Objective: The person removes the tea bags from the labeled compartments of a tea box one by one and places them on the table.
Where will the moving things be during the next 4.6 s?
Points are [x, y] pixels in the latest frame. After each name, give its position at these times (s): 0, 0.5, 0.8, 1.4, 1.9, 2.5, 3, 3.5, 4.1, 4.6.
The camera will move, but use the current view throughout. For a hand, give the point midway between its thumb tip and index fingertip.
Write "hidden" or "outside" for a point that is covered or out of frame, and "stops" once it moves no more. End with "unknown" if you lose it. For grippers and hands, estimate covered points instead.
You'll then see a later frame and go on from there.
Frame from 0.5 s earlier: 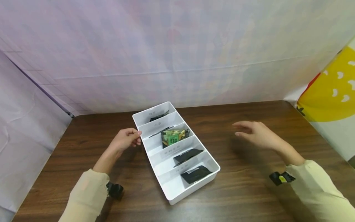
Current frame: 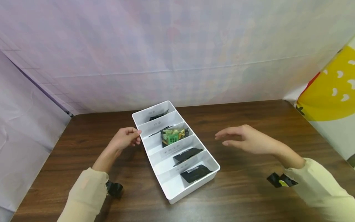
red and black tea bag: [196, 174] [196, 174] [196, 174] [195, 174] [198, 176] [203, 169] [208, 139] [218, 126] [221, 133] [218, 137]
right hand: [223, 140] [214, 165] [213, 171] [215, 172] [216, 170] [217, 158] [225, 132] [233, 117] [234, 123] [232, 119]

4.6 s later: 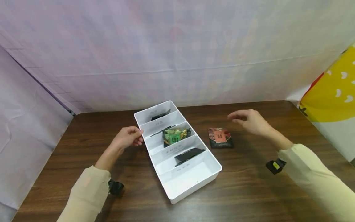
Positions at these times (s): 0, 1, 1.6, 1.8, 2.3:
red and black tea bag: [220, 138] [216, 133] [211, 125] [210, 122] [210, 119]
right hand: [235, 119] [225, 135] [220, 125] [219, 122] [219, 120]

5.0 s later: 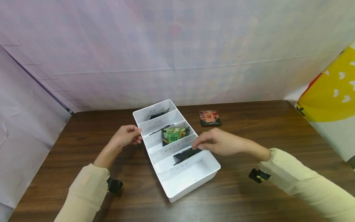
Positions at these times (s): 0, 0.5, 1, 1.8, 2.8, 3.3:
white and black tea bag: [187, 154] [185, 154] [185, 157] [187, 155] [189, 152] [191, 147]
right hand: [201, 146] [198, 152] [199, 151] [204, 150] [205, 146] [205, 136]

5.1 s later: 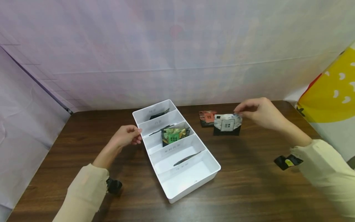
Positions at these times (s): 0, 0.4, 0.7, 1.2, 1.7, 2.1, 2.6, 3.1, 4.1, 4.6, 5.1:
white and black tea bag: [228, 125] [238, 129] [242, 131] [244, 131] [240, 136] [240, 136] [239, 135] [238, 131] [232, 119] stops
right hand: [240, 113] [251, 116] [254, 119] [256, 118] [252, 122] [249, 134] [247, 137] [245, 132] [240, 119] stops

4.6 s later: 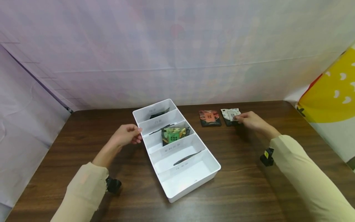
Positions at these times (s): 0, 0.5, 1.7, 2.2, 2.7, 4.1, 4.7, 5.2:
right hand: [240, 117] [239, 117] [234, 115] [224, 120] [216, 129] [201, 151] stops

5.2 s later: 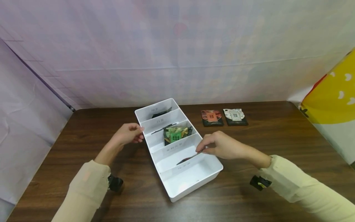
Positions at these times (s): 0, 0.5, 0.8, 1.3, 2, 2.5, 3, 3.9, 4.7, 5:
red and black tea bag: [189, 158] [192, 154] [193, 151] [198, 137] [224, 130] [245, 131] [257, 133] [267, 136] [264, 140] [264, 140]
right hand: [204, 151] [206, 147] [208, 141] [215, 127] [240, 119] [258, 121] [270, 122] [278, 123] [278, 125] [273, 131]

